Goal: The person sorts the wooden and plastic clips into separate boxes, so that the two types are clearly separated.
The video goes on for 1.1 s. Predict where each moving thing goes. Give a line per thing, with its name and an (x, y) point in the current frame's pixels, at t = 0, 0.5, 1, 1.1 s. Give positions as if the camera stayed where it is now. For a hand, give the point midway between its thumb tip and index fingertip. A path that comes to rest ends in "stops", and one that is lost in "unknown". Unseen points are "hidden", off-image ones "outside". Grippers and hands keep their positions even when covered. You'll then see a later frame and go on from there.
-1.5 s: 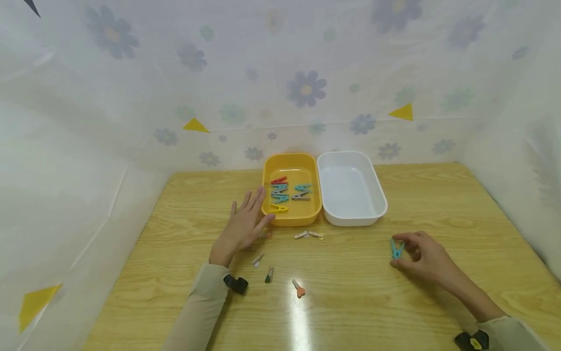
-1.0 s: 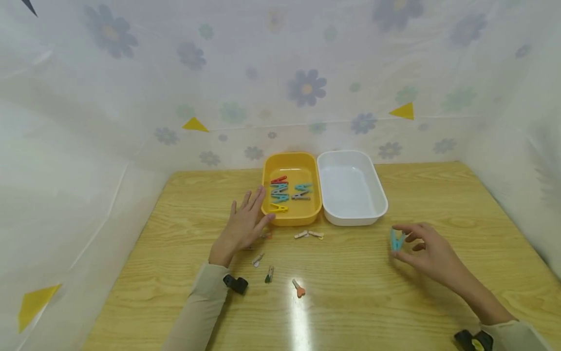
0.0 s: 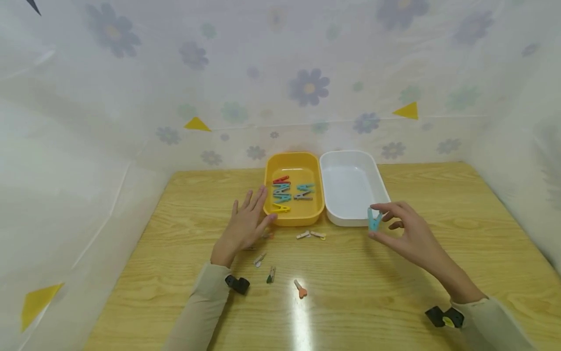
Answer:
light blue plastic clip: (374, 221) (355, 206) (339, 194) hidden
right hand: (372, 220) (353, 207) (338, 196) unknown

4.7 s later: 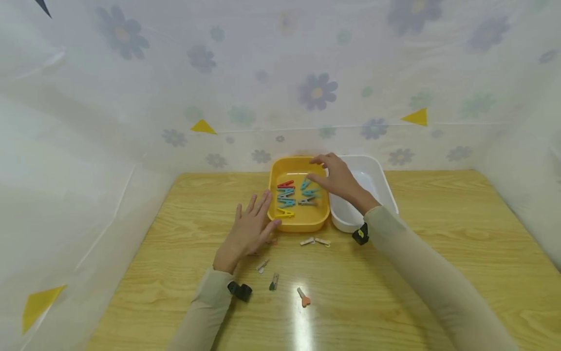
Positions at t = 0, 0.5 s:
right hand: (311, 170) (331, 175)

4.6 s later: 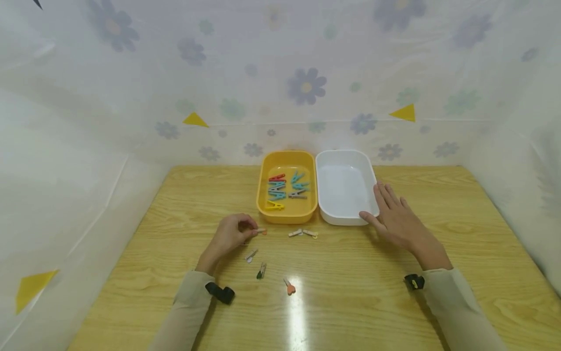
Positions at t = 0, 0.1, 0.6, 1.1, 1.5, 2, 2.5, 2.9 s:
wooden clip with small orange decoration: (259, 231) (259, 231) (256, 227) (252, 219) (256, 213) (278, 202) (300, 193) (316, 190)
left hand: (259, 231) (260, 231) (254, 227) (251, 219) (256, 215) (276, 203) (296, 196) (312, 192)

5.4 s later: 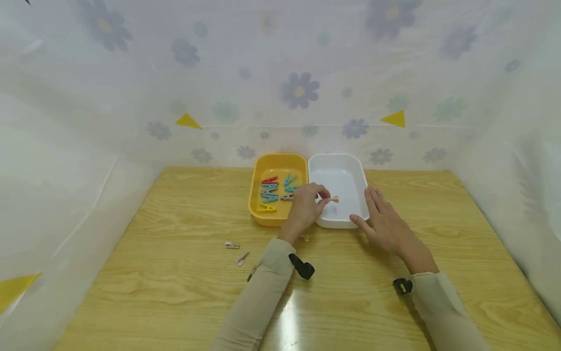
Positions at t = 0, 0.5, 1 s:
wooden clip with small orange decoration: (332, 199) (329, 215) (329, 215)
left hand: (333, 199) (333, 199) (322, 207)

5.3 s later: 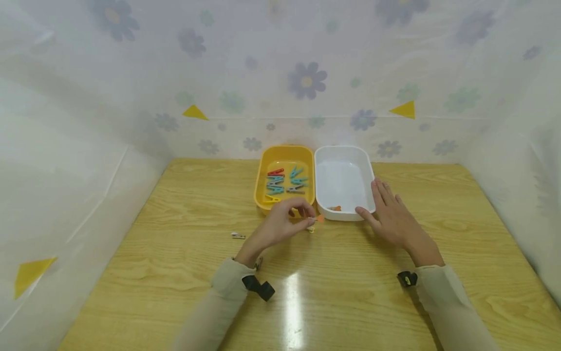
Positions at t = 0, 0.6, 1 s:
wooden clip with orange heart: (318, 219) (323, 201) (333, 192)
left hand: (317, 220) (322, 203) (332, 194)

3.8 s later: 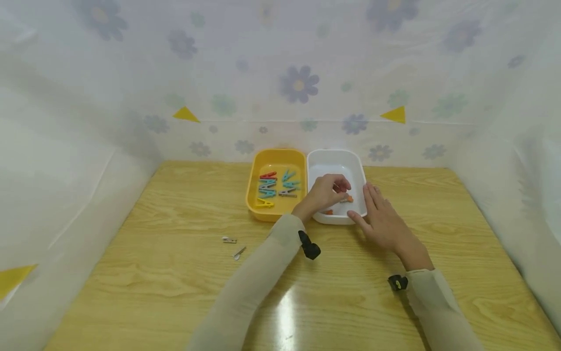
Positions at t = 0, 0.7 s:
left hand: (352, 193) (336, 202)

